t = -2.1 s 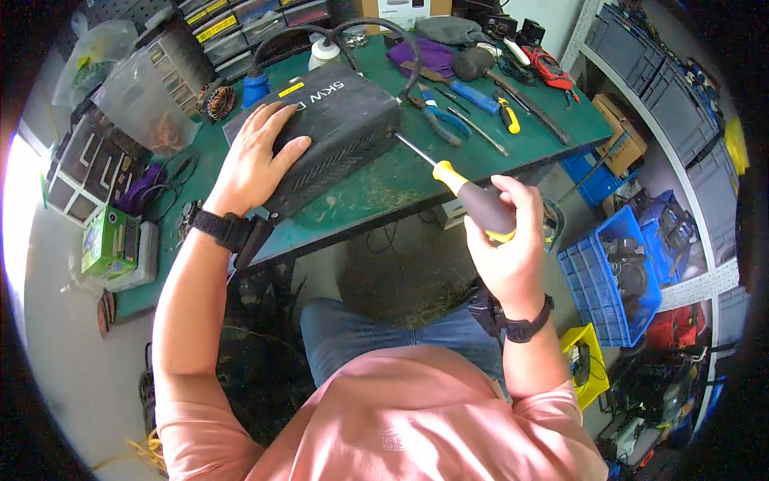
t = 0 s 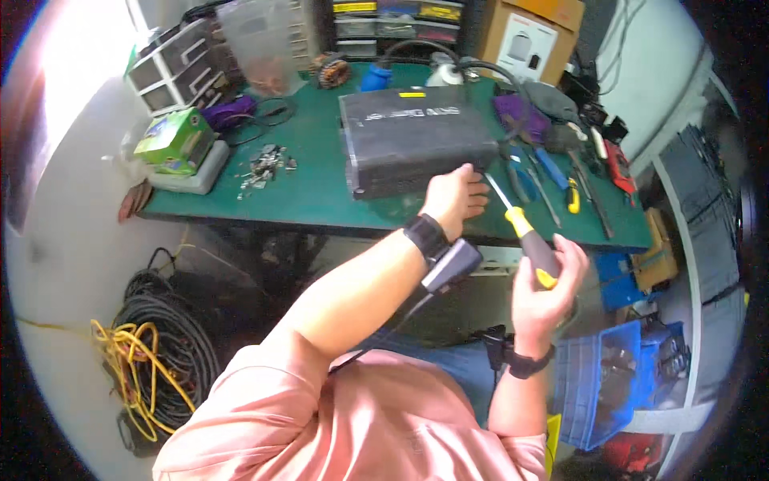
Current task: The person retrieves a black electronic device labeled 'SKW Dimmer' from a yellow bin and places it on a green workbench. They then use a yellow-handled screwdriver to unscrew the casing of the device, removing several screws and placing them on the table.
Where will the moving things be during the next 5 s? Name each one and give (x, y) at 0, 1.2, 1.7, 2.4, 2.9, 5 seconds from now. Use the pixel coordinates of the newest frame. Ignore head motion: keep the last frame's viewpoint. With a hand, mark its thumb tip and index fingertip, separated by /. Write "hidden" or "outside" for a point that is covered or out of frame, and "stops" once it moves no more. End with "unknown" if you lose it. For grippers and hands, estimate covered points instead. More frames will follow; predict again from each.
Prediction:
yellow and black screwdriver: (524, 228) (519, 235) (562, 281) (517, 254) (513, 244) (497, 244)
left hand: (468, 166)/(480, 176) (476, 162)/(489, 170) (461, 165)/(481, 188) (285, 153)/(272, 161) (492, 208)/(497, 221) (487, 195)/(494, 212)
right hand: (534, 259)/(561, 235) (522, 259)/(553, 240) (573, 317)/(586, 309) (540, 278)/(540, 275) (522, 269)/(535, 266) (528, 267)/(517, 260)

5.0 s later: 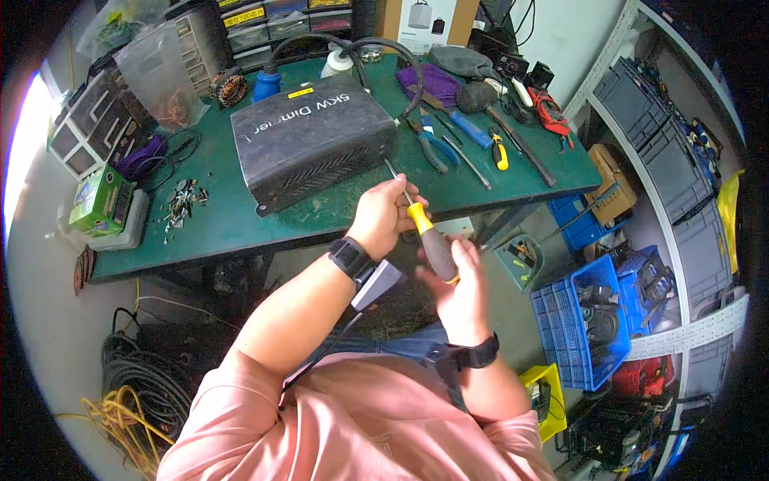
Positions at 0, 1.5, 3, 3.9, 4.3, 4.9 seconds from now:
yellow and black screwdriver: (423, 224) (428, 218) (432, 211) (433, 209) (418, 220) (417, 224)
left hand: (401, 175)/(413, 190) (276, 120)/(271, 97) (276, 120)/(270, 97) (246, 76)/(245, 57) (412, 219)/(418, 240) (418, 209)/(430, 230)
right hand: (461, 240)/(449, 236) (446, 238)/(435, 235) (443, 240)/(463, 207) (444, 233)/(473, 209) (417, 247)/(439, 210) (491, 187)/(498, 187)

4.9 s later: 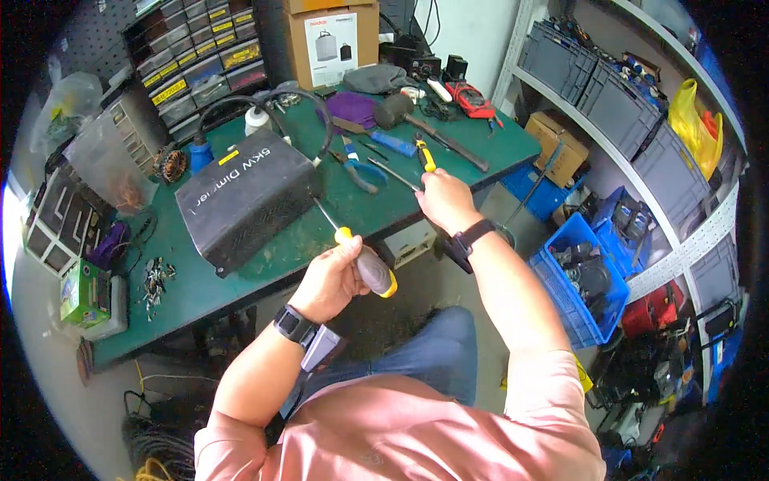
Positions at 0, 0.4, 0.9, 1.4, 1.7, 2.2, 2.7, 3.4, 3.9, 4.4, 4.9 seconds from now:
yellow and black screwdriver: (354, 249) (354, 251) (352, 254) (357, 251) (358, 249) (358, 250) (361, 249) (357, 247) (360, 241) (363, 236) (370, 239)
thin metal rod: (394, 174) (391, 170) (455, 125) (441, 133) stops
left hand: (351, 236)/(369, 251) (351, 241)/(369, 257) (352, 246)/(368, 257) (356, 247)/(374, 254) (355, 250)/(378, 252) (372, 248)/(379, 256) (369, 243)/(384, 248) (365, 245)/(383, 253) (370, 247)/(386, 251) (364, 247)/(387, 244) (377, 251)/(396, 242)
right hand: (423, 192)/(430, 190) (417, 182)/(421, 187) (470, 129)/(471, 132) (422, 192)/(426, 187) (397, 264)/(384, 296) (372, 286)/(390, 260) (382, 281)/(394, 261) (384, 287)/(378, 263) (391, 279)/(388, 256) (394, 277)/(389, 254) (400, 273)/(405, 250)

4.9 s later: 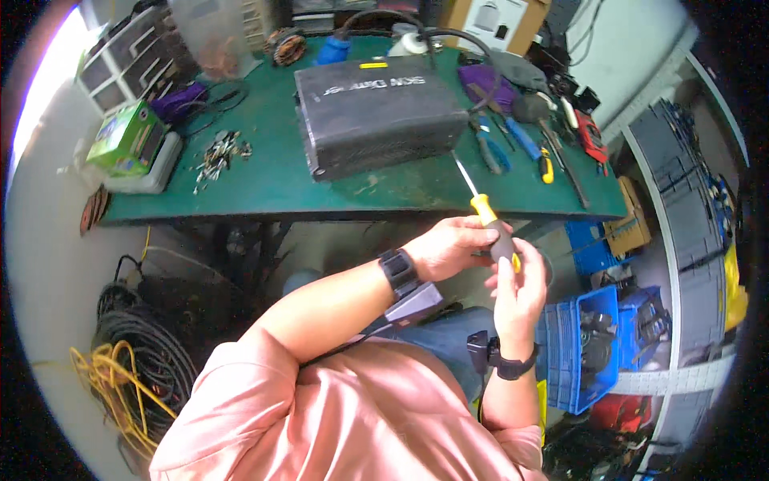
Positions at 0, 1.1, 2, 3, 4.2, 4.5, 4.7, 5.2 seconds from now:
right hand: (503, 261)/(515, 242) (503, 260)/(506, 243) (484, 269)/(518, 240) (499, 257)/(513, 238) (500, 259)/(516, 235) (498, 258)/(506, 239) (503, 260)/(512, 235) (521, 259)/(490, 260)

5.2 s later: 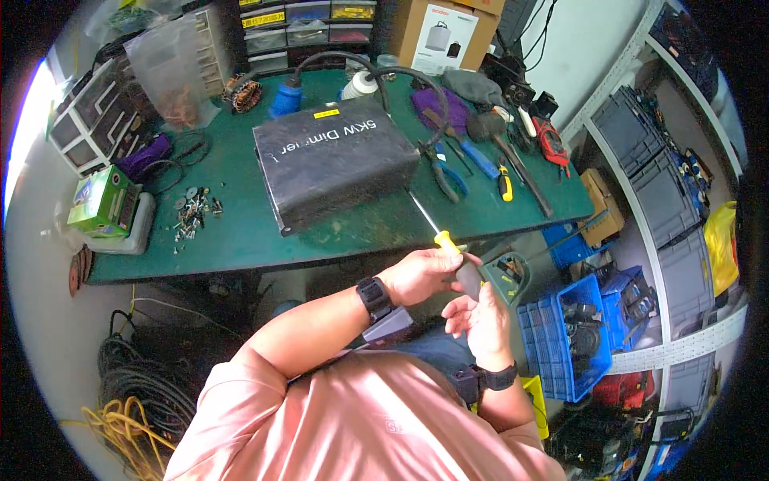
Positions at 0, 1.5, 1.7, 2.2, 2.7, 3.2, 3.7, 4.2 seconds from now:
left hand: (457, 254)/(476, 261) (449, 260)/(461, 260) (393, 196)/(401, 198) (400, 180)/(411, 185) stops
right hand: (485, 285)/(457, 287) (470, 282)/(468, 265) (464, 287)/(475, 261) (459, 280)/(469, 256) (461, 276)/(456, 263) (449, 281)/(469, 258) (462, 275)/(483, 255) (451, 277)/(484, 250)

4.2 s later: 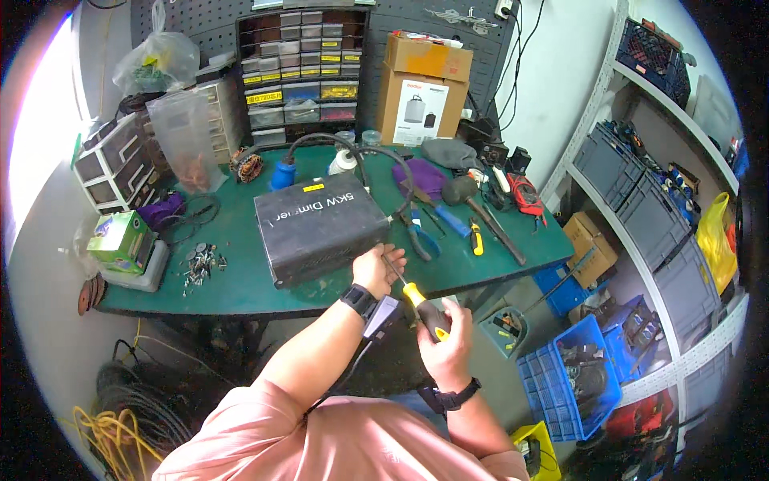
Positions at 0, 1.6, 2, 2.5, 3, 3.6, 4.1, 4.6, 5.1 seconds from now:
yellow and black screwdriver: (416, 298) (430, 307) (431, 305) (434, 303) hidden hidden (445, 329) (407, 332) (371, 331)
left hand: (381, 244)/(392, 247) (403, 235)/(415, 238) (412, 231)/(425, 233) (423, 228)/(434, 232) (409, 229)/(420, 229) (410, 237)/(421, 237) (393, 250)/(405, 261) (210, 255)/(206, 266) (213, 259)/(199, 262)
right hand: (421, 323)/(448, 297) (438, 317)/(442, 302) (437, 316)/(438, 305) (451, 310)/(436, 310) (430, 316)/(438, 298) (429, 317)/(434, 302) (450, 359)/(458, 339) (420, 351)/(421, 336) (393, 343)/(383, 337)

